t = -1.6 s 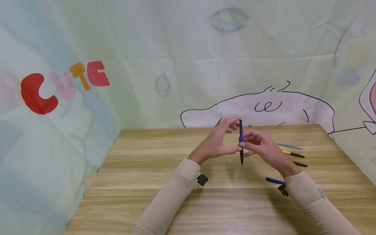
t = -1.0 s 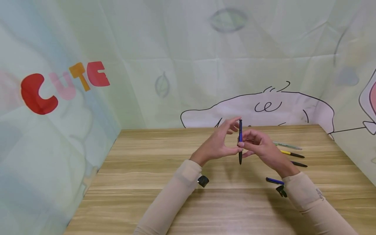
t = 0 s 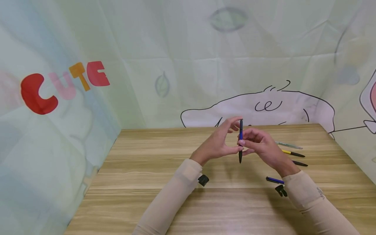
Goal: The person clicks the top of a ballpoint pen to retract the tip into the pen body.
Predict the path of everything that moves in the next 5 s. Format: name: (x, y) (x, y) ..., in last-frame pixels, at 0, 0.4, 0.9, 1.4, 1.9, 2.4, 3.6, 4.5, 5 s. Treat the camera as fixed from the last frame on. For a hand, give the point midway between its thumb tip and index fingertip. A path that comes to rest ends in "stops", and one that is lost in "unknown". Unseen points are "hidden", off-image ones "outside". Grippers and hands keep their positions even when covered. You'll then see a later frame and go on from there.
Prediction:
blue and black ballpoint pen: (241, 140) (240, 141) (239, 141) (240, 141) (240, 141) (245, 142) (263, 146) (275, 151) (280, 156)
left hand: (235, 133) (235, 134) (233, 133) (233, 133) (232, 133) (226, 135) (203, 139) (192, 141) (188, 142)
right hand: (232, 140) (232, 141) (231, 141) (231, 141) (231, 141) (237, 142) (254, 147) (266, 152) (270, 155)

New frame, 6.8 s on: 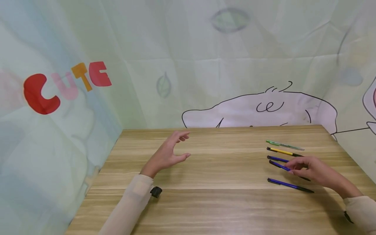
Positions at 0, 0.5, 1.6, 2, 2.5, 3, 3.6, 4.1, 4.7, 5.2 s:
blue and black ballpoint pen: (290, 185) (290, 185) (290, 185) (290, 185) (290, 185) (290, 185) (290, 185) (292, 187) (291, 186) (287, 177)
left hand: (183, 143) (183, 144) (183, 144) (184, 144) (184, 144) (184, 144) (185, 144) (185, 143) (186, 142) (191, 140)
right hand: (279, 169) (278, 172) (278, 172) (279, 172) (280, 173) (281, 177) (281, 183) (278, 186) (278, 184) (275, 176)

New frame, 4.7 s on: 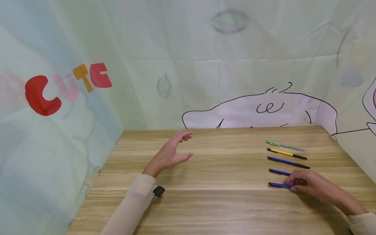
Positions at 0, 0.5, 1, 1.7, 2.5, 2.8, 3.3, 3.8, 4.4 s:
blue and black ballpoint pen: (292, 187) (288, 177) (283, 169) (274, 158) (264, 151) (260, 148) (255, 145) (251, 145) (249, 143)
left hand: (186, 143) (191, 141) (198, 138) (210, 136) (222, 134) (226, 135) (231, 135) (237, 135) (240, 135)
right hand: (279, 185) (276, 177) (272, 167) (264, 158) (254, 149) (251, 147) (246, 144) (242, 144) (240, 142)

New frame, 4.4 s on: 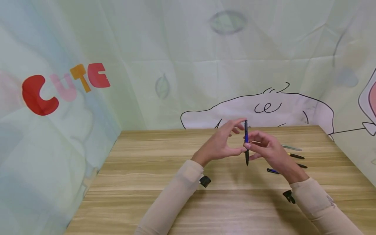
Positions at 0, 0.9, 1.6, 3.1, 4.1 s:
blue and black ballpoint pen: (247, 143) (246, 143) (246, 144) (254, 150) (269, 159)
left hand: (238, 134) (239, 135) (239, 136) (223, 139) (200, 140)
right hand: (238, 142) (237, 142) (237, 141) (245, 150) (260, 158)

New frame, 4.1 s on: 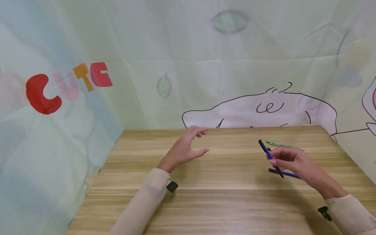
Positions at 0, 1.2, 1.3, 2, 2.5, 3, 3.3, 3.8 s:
blue and black ballpoint pen: (271, 159) (285, 175) (286, 177) (292, 185) (293, 188) stops
left hand: (202, 140) (187, 141) (187, 141) (184, 141) stops
right hand: (261, 158) (275, 175) (275, 176) (281, 184) (282, 187) (282, 188) stops

